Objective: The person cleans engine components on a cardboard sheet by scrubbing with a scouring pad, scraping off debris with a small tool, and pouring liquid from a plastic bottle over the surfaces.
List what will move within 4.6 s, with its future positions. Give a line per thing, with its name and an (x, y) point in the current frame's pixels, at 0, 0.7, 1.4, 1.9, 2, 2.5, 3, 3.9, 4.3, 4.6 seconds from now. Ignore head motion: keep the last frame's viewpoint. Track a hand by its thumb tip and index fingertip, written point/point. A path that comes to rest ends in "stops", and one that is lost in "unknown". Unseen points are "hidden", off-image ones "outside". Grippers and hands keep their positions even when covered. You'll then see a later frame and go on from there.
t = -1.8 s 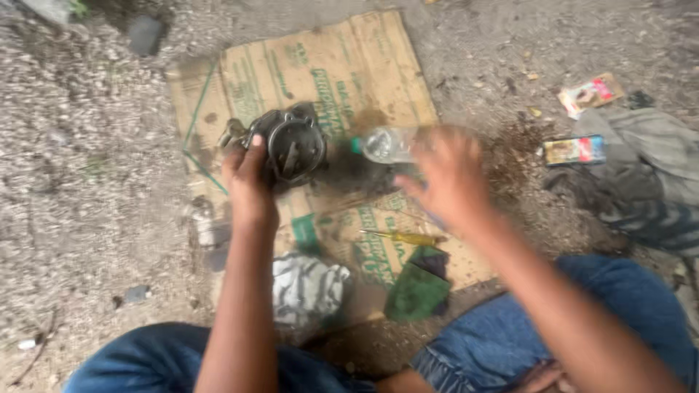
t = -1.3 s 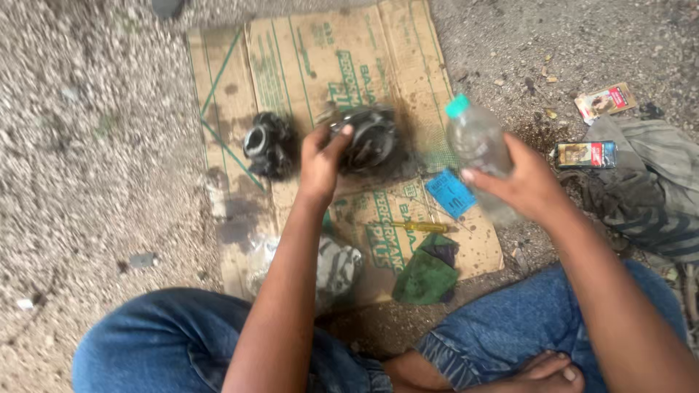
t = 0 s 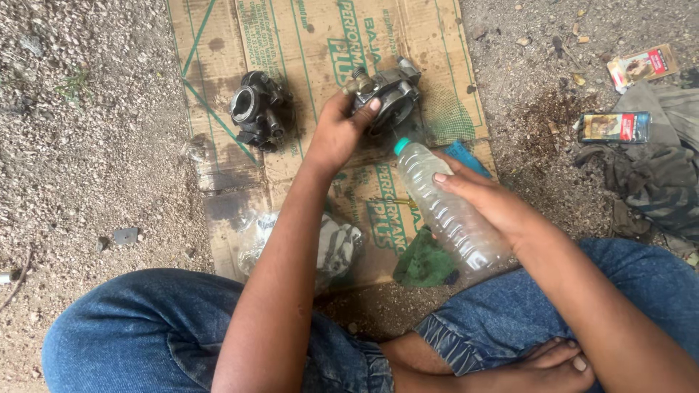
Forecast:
clear plastic bottle with green cap: (452, 207) (461, 198) (461, 203) (462, 203) (462, 203) (454, 214) (459, 214) (572, 118) (575, 105) (574, 120)
left hand: (377, 102)/(373, 95) (376, 102)/(372, 93) (391, 97)/(368, 92) (390, 97)/(366, 84) (391, 97)/(367, 84) (391, 96)/(367, 87) (382, 98)/(376, 87) (370, 95)/(363, 83) stops
right hand: (439, 178)/(429, 155) (451, 170)/(438, 152) (451, 173)/(434, 159) (452, 173)/(435, 157) (451, 172)/(435, 155) (444, 183)/(430, 169) (452, 182)/(434, 178) (546, 141)/(581, 96) (537, 123)/(609, 81) (526, 164)/(566, 155)

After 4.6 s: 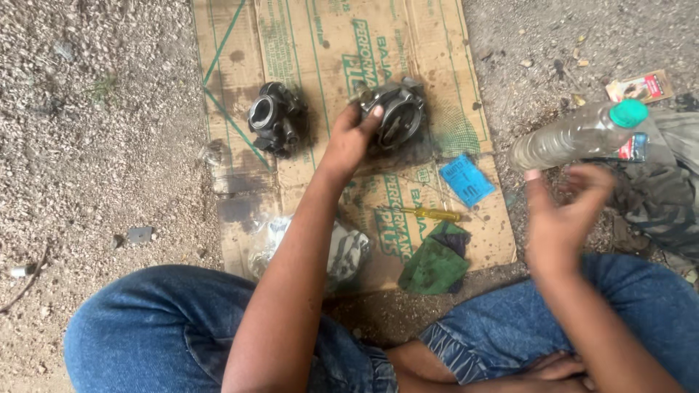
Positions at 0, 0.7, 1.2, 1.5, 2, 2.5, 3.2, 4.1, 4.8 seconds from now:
round metal engine part with brass fitting: (395, 115) (400, 117) (408, 119) (401, 134) (401, 135) (400, 134) (401, 134) (412, 131) (421, 128)
small yellow-handled screwdriver: (422, 213) (430, 153) (435, 145) (433, 153) (426, 161) (426, 161) (431, 150) (430, 162) hidden
left hand: (379, 107)/(377, 99) (382, 109)/(377, 100) (396, 113)/(388, 105) (392, 113)/(387, 119) (393, 113)/(388, 120) (392, 111)/(388, 118) (391, 112)/(387, 117) (410, 116)/(391, 118) (433, 139)/(411, 104)
right hand: (531, 178)/(569, 170) (433, 164)/(427, 145) (446, 159)/(436, 148) (441, 163)/(435, 150) (430, 167)/(424, 154) (432, 172)/(422, 160) (440, 165)/(431, 152) (440, 173)/(435, 161) (446, 175)/(441, 164)

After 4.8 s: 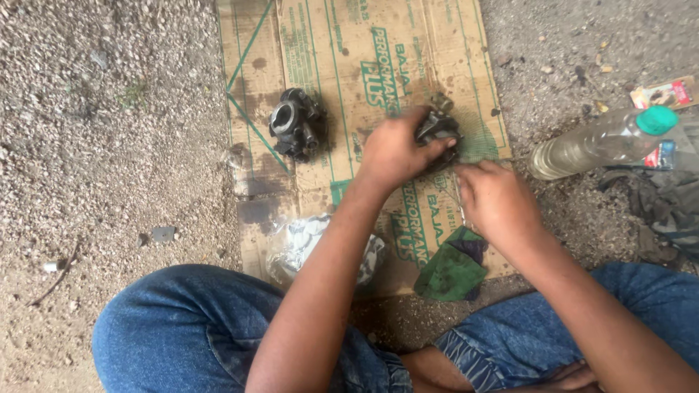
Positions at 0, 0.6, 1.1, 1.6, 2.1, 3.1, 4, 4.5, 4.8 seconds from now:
left hand: (449, 144)/(427, 109) (448, 144)/(426, 109) (449, 145)/(429, 112) (452, 144)/(429, 111) (452, 143)/(430, 112) (452, 145)/(433, 115) (443, 139)/(411, 101) (443, 138)/(415, 104) (442, 142)/(410, 96)
right hand: (462, 180)/(457, 169) (462, 184)/(456, 169) (464, 178)/(456, 166) (462, 186)/(456, 176) (458, 194)/(451, 177) (467, 191)/(464, 173) (474, 173)/(470, 153) (458, 191)/(454, 171) (454, 184)/(446, 165)

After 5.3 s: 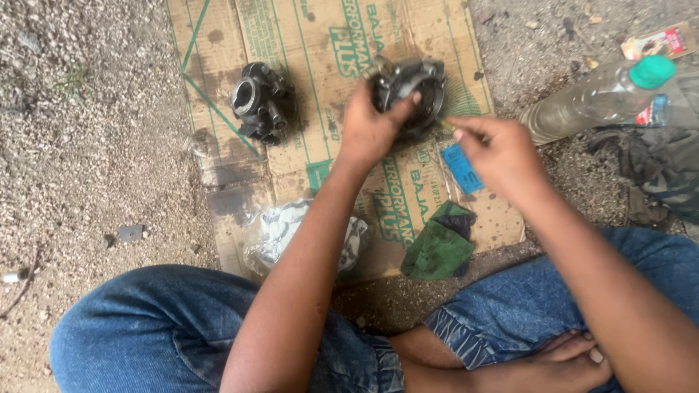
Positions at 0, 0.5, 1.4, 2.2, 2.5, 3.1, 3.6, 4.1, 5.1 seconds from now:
round metal engine part with brass fitting: (411, 94) (406, 87) (408, 109) (414, 104) (414, 101) (407, 96) (411, 93) (416, 96) (418, 98)
small yellow-handled screwdriver: (449, 126) (464, 110) (470, 107) (441, 126) (430, 150) (422, 146) (417, 143) hidden hidden
left hand: (415, 100)/(382, 79) (407, 80)/(374, 54) (410, 98)/(382, 79) (426, 114)/(402, 82) (423, 113)/(399, 79) (414, 109)/(394, 79) (417, 108)/(395, 78) (431, 114)/(405, 76) (433, 114)/(408, 74)
right hand: (461, 144)/(450, 131) (478, 119)/(465, 103) (485, 119)/(474, 102) (458, 143)/(446, 129) (443, 162)/(432, 146) (442, 149)/(434, 132) (435, 163)/(421, 144) (448, 141)/(437, 125) (449, 150)/(441, 131)

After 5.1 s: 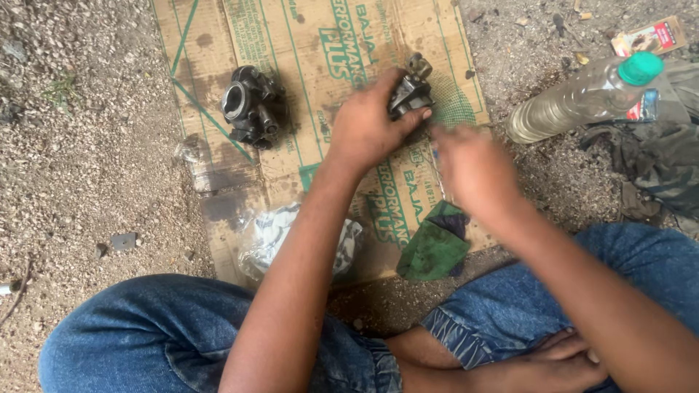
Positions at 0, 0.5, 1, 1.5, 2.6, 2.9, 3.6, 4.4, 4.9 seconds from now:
left hand: (426, 114)/(400, 74) (410, 121)/(399, 77) (421, 129)/(406, 91) (408, 109)/(379, 77) (394, 101)/(385, 81) (392, 99)/(385, 80) (391, 101)/(372, 85) (392, 99)/(369, 85) (398, 101)/(373, 85)
right hand: (443, 150)/(435, 131) (441, 143)/(435, 124) (434, 150)/(426, 132) (436, 148)/(431, 126) (447, 136)/(441, 114) (438, 149)/(433, 131) (425, 142)/(415, 124) (431, 129)/(421, 116) (438, 136)/(427, 127)

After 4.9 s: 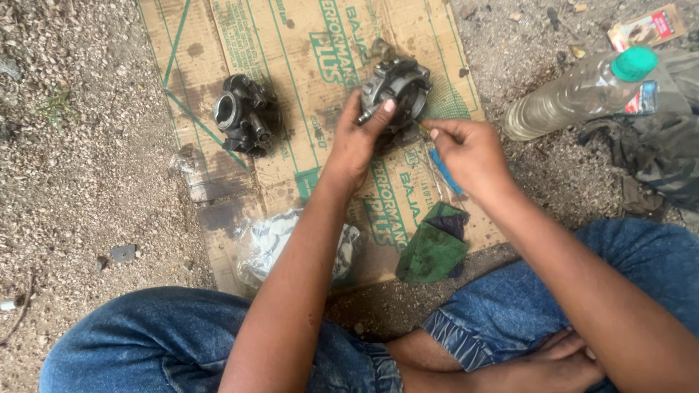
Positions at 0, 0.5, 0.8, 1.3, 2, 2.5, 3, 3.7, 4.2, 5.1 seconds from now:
round metal engine part with brass fitting: (395, 93) (395, 93) (396, 92) (397, 93) (405, 97) (405, 94) (389, 104) (389, 107) (378, 106) (364, 105)
small yellow-handled screwdriver: (425, 128) (423, 128) (424, 129) (424, 132) (424, 136) (436, 126) (426, 132) (407, 144) (410, 143) (396, 134)
left hand: (390, 102)/(365, 87) (391, 103)/(369, 87) (390, 102)/(367, 87) (395, 106)/(379, 88) (406, 107)/(395, 90) (404, 104)/(384, 85) (396, 99)/(373, 89) (399, 99)/(370, 105) (384, 95)/(364, 105) (362, 86)/(352, 97)
right hand: (432, 136)/(421, 128) (428, 127)/(420, 118) (431, 133)/(421, 126) (437, 142)/(424, 135) (436, 147)/(426, 139) (446, 137)/(435, 124) (437, 140)/(434, 126) (415, 165)/(415, 158) (420, 153)/(416, 142) (412, 155)/(412, 147)

